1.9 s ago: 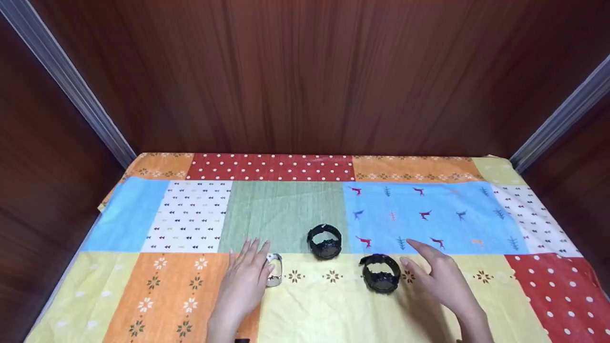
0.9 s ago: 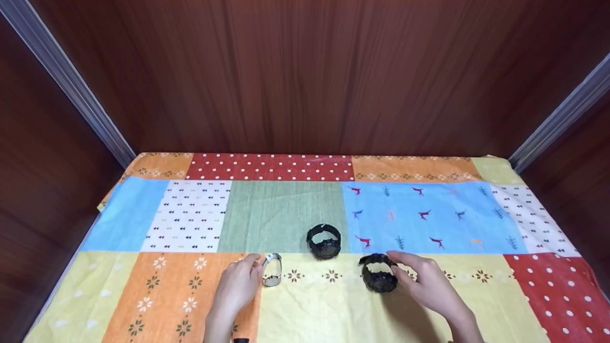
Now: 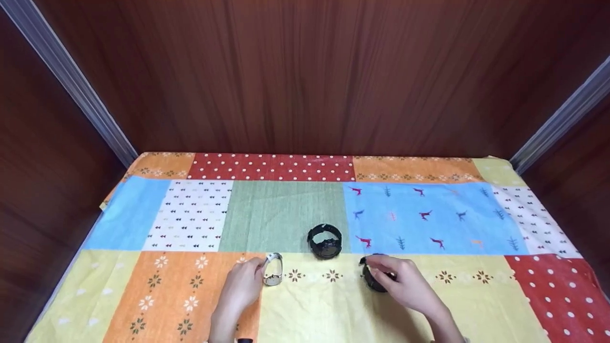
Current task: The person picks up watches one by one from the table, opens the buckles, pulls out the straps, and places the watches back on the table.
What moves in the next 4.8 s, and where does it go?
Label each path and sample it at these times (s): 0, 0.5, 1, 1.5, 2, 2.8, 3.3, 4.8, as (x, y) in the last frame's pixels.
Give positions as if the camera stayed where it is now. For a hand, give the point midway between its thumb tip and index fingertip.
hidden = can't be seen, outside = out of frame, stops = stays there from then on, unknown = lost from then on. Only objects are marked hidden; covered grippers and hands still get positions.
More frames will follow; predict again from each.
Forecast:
white-strap wristwatch: (274, 271) (274, 271) (274, 271) (274, 271) (274, 271) (277, 271) (291, 264) (338, 248)
left hand: (272, 262) (270, 268) (270, 267) (267, 267) (265, 264) (270, 268) (286, 265) (332, 247)
right hand: (373, 262) (333, 276) (312, 277) (305, 272) (299, 268) (300, 268) (317, 264) (365, 248)

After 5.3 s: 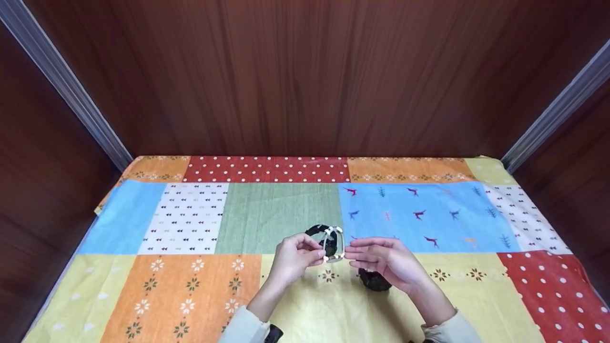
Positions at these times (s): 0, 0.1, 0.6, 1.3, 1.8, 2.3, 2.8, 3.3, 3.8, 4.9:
left hand: (328, 248) (328, 247) (330, 241) (339, 242) stops
right hand: (359, 243) (359, 243) (355, 240) (350, 243) (345, 239) (343, 240) (344, 243) (345, 244) (351, 242) (344, 246)

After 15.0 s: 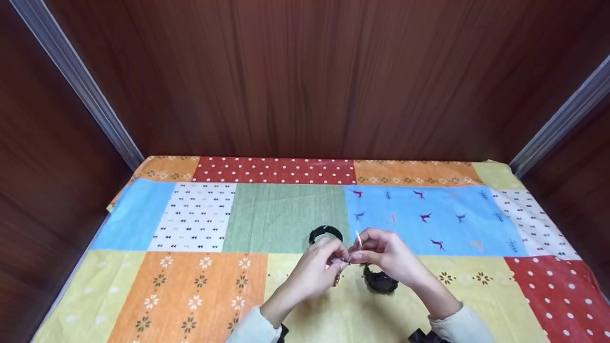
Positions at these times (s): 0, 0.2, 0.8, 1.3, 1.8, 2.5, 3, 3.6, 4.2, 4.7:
white-strap wristwatch: (343, 264) (343, 264) (342, 262) (342, 261) (342, 263) (341, 257) (334, 253) (318, 258) (295, 272) (287, 277)
left hand: (350, 258) (350, 259) (346, 259) (348, 257) (349, 254) (339, 239) (325, 236) (307, 241) (286, 257) (280, 262)
right hand: (357, 250) (357, 250) (359, 248) (355, 250) (353, 256) (353, 250) (352, 241) (336, 247) (313, 263) (306, 268)

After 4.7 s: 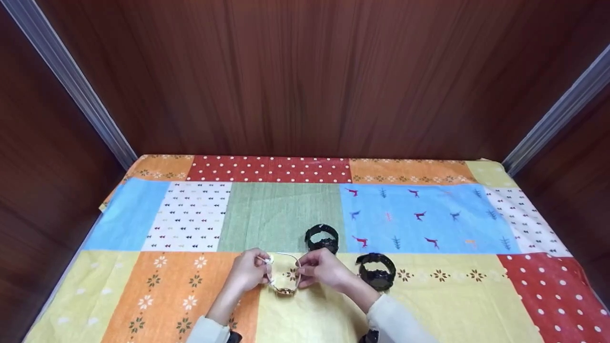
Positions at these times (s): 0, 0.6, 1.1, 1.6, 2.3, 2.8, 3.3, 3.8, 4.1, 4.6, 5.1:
left hand: (276, 261) (277, 261) (272, 259) (276, 254) (296, 245) (311, 239) (314, 237) (314, 240) (313, 237) (315, 240) (313, 236)
right hand: (302, 267) (302, 265) (304, 266) (320, 254) (344, 237) stops

